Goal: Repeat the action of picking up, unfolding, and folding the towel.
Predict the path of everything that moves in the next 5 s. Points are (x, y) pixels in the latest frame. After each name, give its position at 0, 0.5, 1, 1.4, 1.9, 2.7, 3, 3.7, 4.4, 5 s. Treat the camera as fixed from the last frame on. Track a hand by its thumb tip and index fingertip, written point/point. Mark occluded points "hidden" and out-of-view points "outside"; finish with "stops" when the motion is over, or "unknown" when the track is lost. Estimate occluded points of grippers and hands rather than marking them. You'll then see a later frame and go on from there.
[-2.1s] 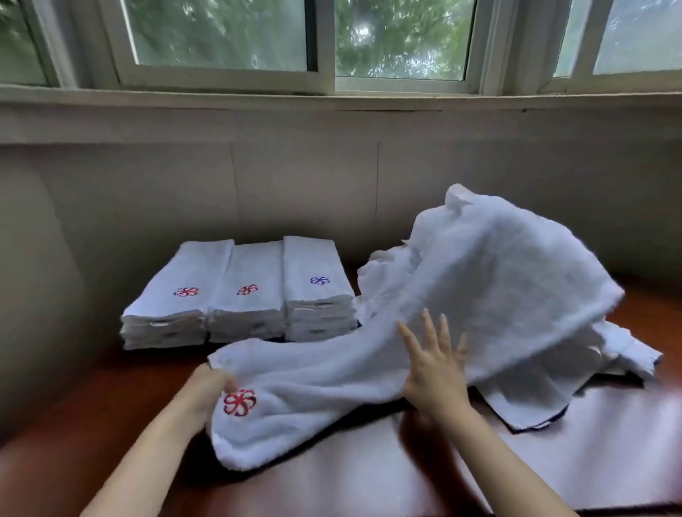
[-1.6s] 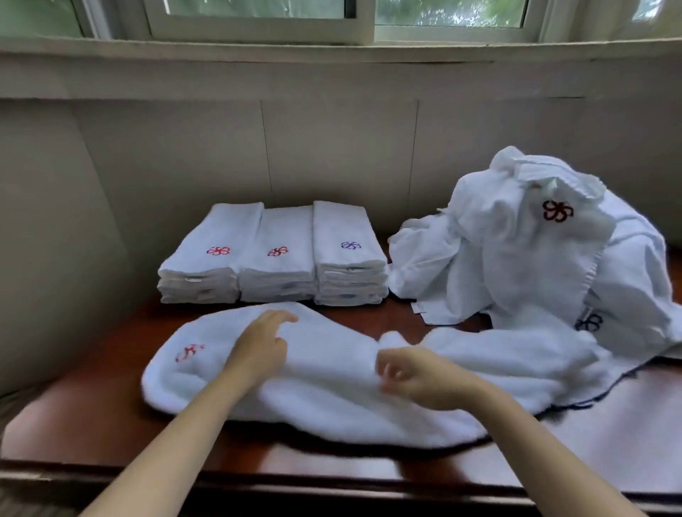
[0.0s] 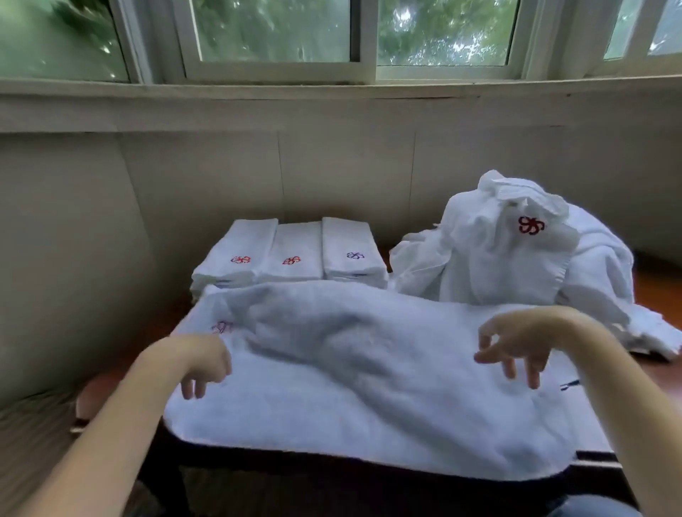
white towel with bright red flower: (362, 375) (352, 389) (342, 397) (336, 395) (336, 390) (335, 392) (326, 388) (343, 391) (323, 392) (336, 390)
left hand: (213, 374)/(227, 377) (235, 360)/(224, 348) (212, 337)/(197, 316) (175, 315)/(184, 318) (133, 306)/(146, 321) (136, 346)/(125, 332) (126, 337)/(117, 328) (131, 348)/(131, 327) (385, 338)/(376, 333) (406, 361)/(401, 334)
right hand: (475, 359)/(489, 360) (414, 353)/(416, 340) (444, 339)/(437, 307) (443, 329)/(441, 326) (443, 327)/(434, 315) (359, 349)/(349, 342) (352, 348)/(343, 350) (358, 371)/(346, 362) (503, 356)/(501, 348) (514, 293)/(505, 341)

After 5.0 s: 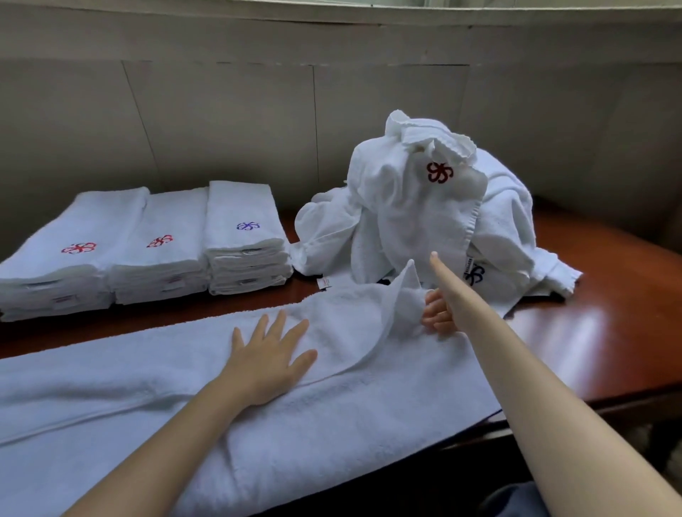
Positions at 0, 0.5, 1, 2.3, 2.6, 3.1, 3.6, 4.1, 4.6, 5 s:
white towel with bright red flower: (224, 405) (222, 406) (219, 403) (234, 397) (234, 401) (207, 389) (189, 349) (192, 345) (208, 341) (214, 346)
left hand: (312, 350)/(307, 317) (311, 353)/(308, 320) (297, 343)/(289, 315) (57, 376)/(57, 351) outside outside outside outside outside (140, 316)/(121, 323)
right hand: (425, 252)/(420, 306) (412, 264)/(416, 266) (433, 278)/(436, 257) (299, 319)/(307, 314) outside/(152, 475) (191, 428)/(152, 394) (230, 293)/(232, 304) (221, 299)/(239, 306) (213, 301)/(230, 296) (218, 302)/(250, 294)

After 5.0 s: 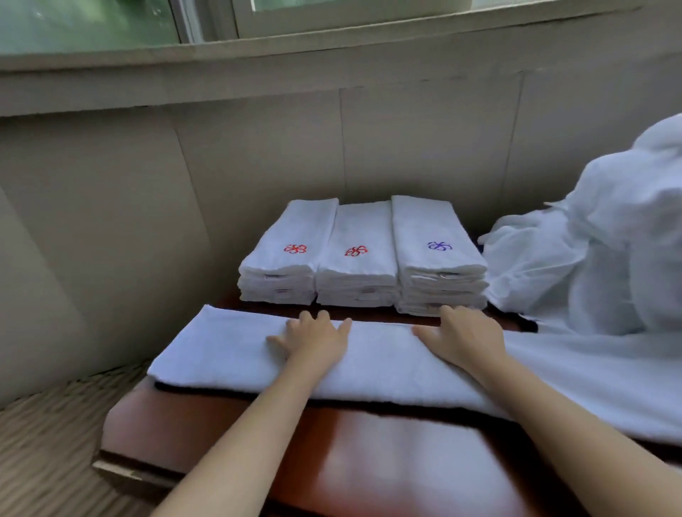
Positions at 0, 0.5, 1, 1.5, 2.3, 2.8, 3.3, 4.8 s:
white towel with bright red flower: (405, 368) (425, 404) (433, 402) (431, 398) (455, 393) (433, 383) (469, 403) (574, 411)
left hand: (344, 321)/(323, 322) (370, 352)/(362, 331) (472, 367)/(472, 370) (462, 347)/(459, 355) (405, 361)/(393, 334) (196, 337)/(171, 352) (318, 302)/(306, 270) (460, 374)/(415, 360)
right hand: (413, 323)/(442, 320) (533, 423)/(573, 423) outside outside (494, 376)/(473, 349) (379, 377)/(388, 340) (483, 288)/(444, 309) outside

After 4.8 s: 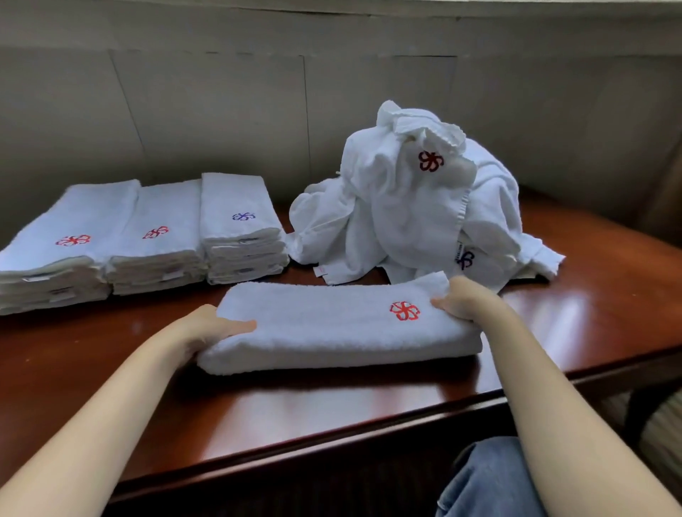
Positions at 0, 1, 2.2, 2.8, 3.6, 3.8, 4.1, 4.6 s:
white towel with bright red flower: (341, 323) (291, 321) (228, 369) (72, 197) (76, 214) (70, 215) stops
left hand: (257, 322)/(224, 323) (189, 328)/(172, 309) (151, 341)/(156, 271) (26, 169)/(48, 196) (18, 230)/outside outside (7, 248)/outside (279, 217)/(281, 202)
right hand: (431, 296)/(449, 293) (322, 303)/(329, 288) (242, 331)/(219, 281) (101, 177)/(93, 170) (90, 233)/(107, 237) (76, 244)/(95, 246) (123, 236)/(143, 231) (418, 187)/(413, 193)

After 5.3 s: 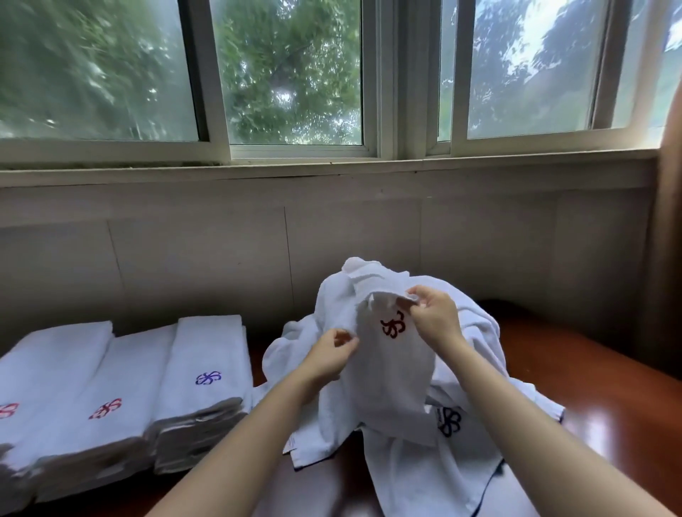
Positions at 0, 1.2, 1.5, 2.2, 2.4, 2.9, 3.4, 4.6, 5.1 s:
white towel with dark red flower: (389, 352) outside (164, 508) (185, 516) outside outside outside (225, 510) (231, 498)
left hand: (358, 336)/(359, 339) outside outside outside outside outside outside outside outside
right hand: (403, 301)/(400, 295) outside (325, 459)/(323, 440) outside outside outside outside (249, 511)/outside outside

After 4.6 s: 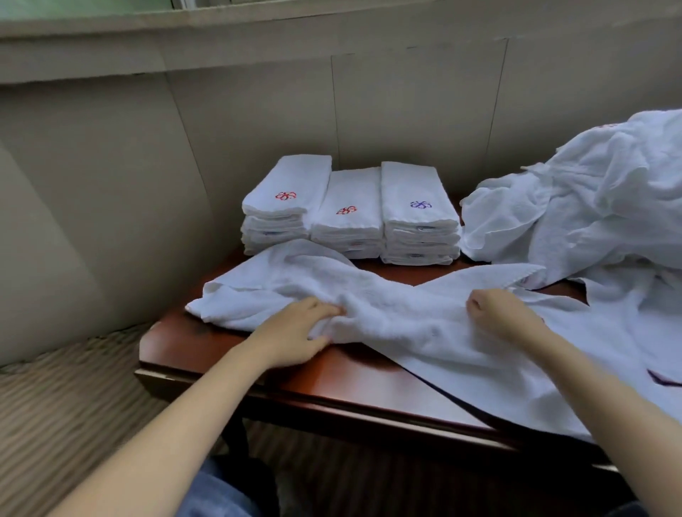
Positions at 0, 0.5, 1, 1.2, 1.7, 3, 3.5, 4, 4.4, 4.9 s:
white towel with dark red flower: (400, 320) (407, 316) (402, 323) (397, 329) (397, 341) (376, 302) (377, 333) (382, 343) stops
left hand: (334, 333)/(341, 307) (334, 312)/(337, 300) (318, 345)/(304, 345) (319, 335)/(313, 344) (260, 309)/(261, 312) (206, 183)/(218, 173) (208, 299)/(216, 283) (210, 301)/(216, 317) (234, 306)/(217, 300) (495, 297)/(486, 284)
right hand: (469, 297)/(471, 307) (465, 309)/(475, 305) (450, 325)/(449, 305) (455, 329)/(449, 310) (535, 327)/(532, 342) (572, 170)/(570, 177) (550, 321)/(532, 303) (575, 330)/(555, 308) (564, 334)/(543, 306) (619, 313)/(619, 301)

